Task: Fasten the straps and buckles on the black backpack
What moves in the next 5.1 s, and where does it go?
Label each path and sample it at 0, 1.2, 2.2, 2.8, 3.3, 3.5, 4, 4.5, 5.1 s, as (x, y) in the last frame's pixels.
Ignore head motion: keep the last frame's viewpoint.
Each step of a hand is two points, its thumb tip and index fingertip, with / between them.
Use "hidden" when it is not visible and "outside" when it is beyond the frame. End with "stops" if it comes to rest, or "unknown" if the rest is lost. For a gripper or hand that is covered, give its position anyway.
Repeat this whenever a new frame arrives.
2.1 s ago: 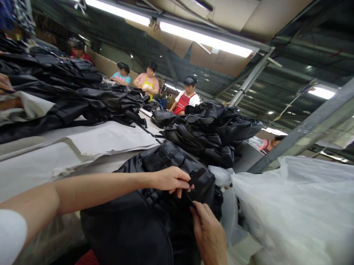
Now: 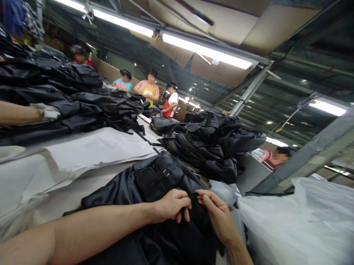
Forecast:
black backpack with buckled pockets: (155, 228) (153, 229) (161, 221) (165, 219) (163, 219) (160, 221) (154, 222) (148, 226) (150, 227)
left hand: (192, 204)/(191, 209) (188, 203)/(189, 204) (179, 215)/(181, 215) (186, 220)/(181, 218) (188, 198)/(190, 185) (188, 199)/(187, 199) (192, 202)/(186, 203) (184, 206)/(188, 206) (185, 204)/(188, 204)
right hand: (201, 197)/(195, 193) (205, 199)/(204, 199) (191, 192)/(197, 192) (193, 195)/(198, 194) (197, 195)/(197, 194) (195, 196)/(196, 194) (190, 186)/(190, 189) (188, 199)/(197, 206) (190, 194)/(194, 195)

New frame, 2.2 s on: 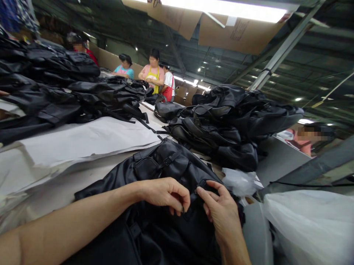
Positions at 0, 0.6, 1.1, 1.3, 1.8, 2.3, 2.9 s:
black backpack with buckled pockets: (161, 219) (165, 218) (164, 216) (161, 218) (155, 219) (148, 224) (150, 224)
left hand: (182, 215)/(185, 214) (191, 224)/(185, 219) (194, 194)/(198, 177) (195, 194)/(194, 193) (199, 198)/(193, 198) (190, 201)/(196, 201) (192, 199)/(195, 199)
right hand: (199, 186)/(207, 184) (201, 190)/(207, 186) (206, 190)/(206, 186) (204, 191)/(205, 186) (197, 179)/(197, 181) (194, 196)/(207, 202) (197, 189)/(202, 189)

